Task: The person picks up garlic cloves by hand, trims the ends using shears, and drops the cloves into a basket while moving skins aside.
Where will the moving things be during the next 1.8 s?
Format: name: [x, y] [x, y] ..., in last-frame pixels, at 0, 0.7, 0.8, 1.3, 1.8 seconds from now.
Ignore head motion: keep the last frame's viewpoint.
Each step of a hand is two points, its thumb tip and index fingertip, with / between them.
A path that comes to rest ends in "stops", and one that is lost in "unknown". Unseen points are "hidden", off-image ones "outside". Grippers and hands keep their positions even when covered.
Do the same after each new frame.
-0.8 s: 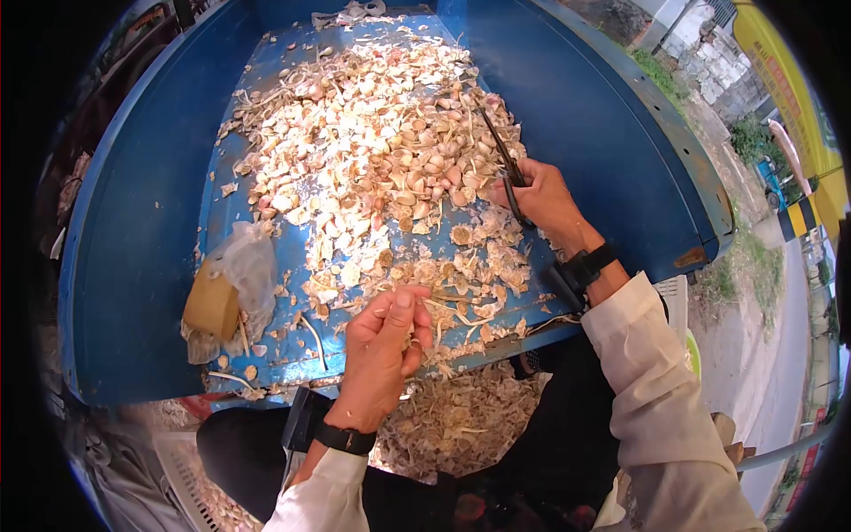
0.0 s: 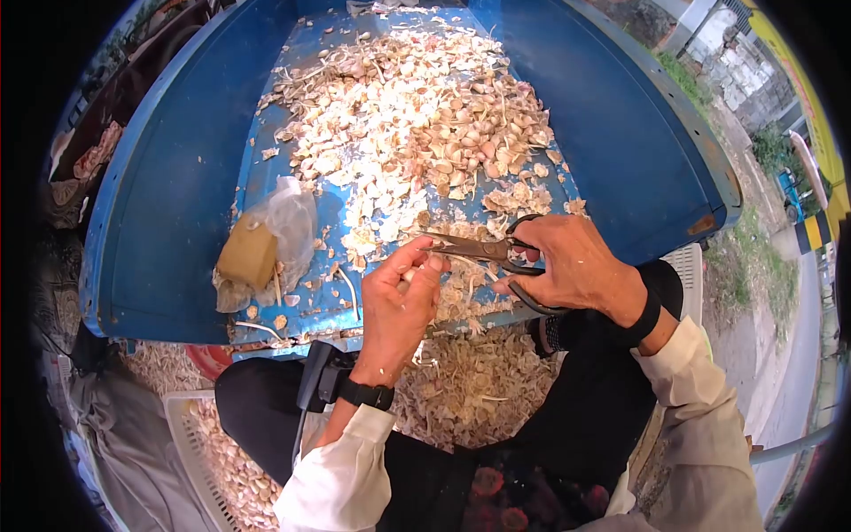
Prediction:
black-handled metal shears: [497, 251] [617, 285] [738, 310] [717, 317] [651, 279]
left hand: [437, 258]/[435, 242] [571, 328]/[574, 302] [543, 235]/[541, 242] [535, 178]/[524, 172] [473, 190]/[481, 200]
right hand: [504, 286]/[535, 253] [601, 317]/[612, 305] [706, 305]/[714, 300] [704, 312]/[708, 312] [637, 328]/[642, 303]

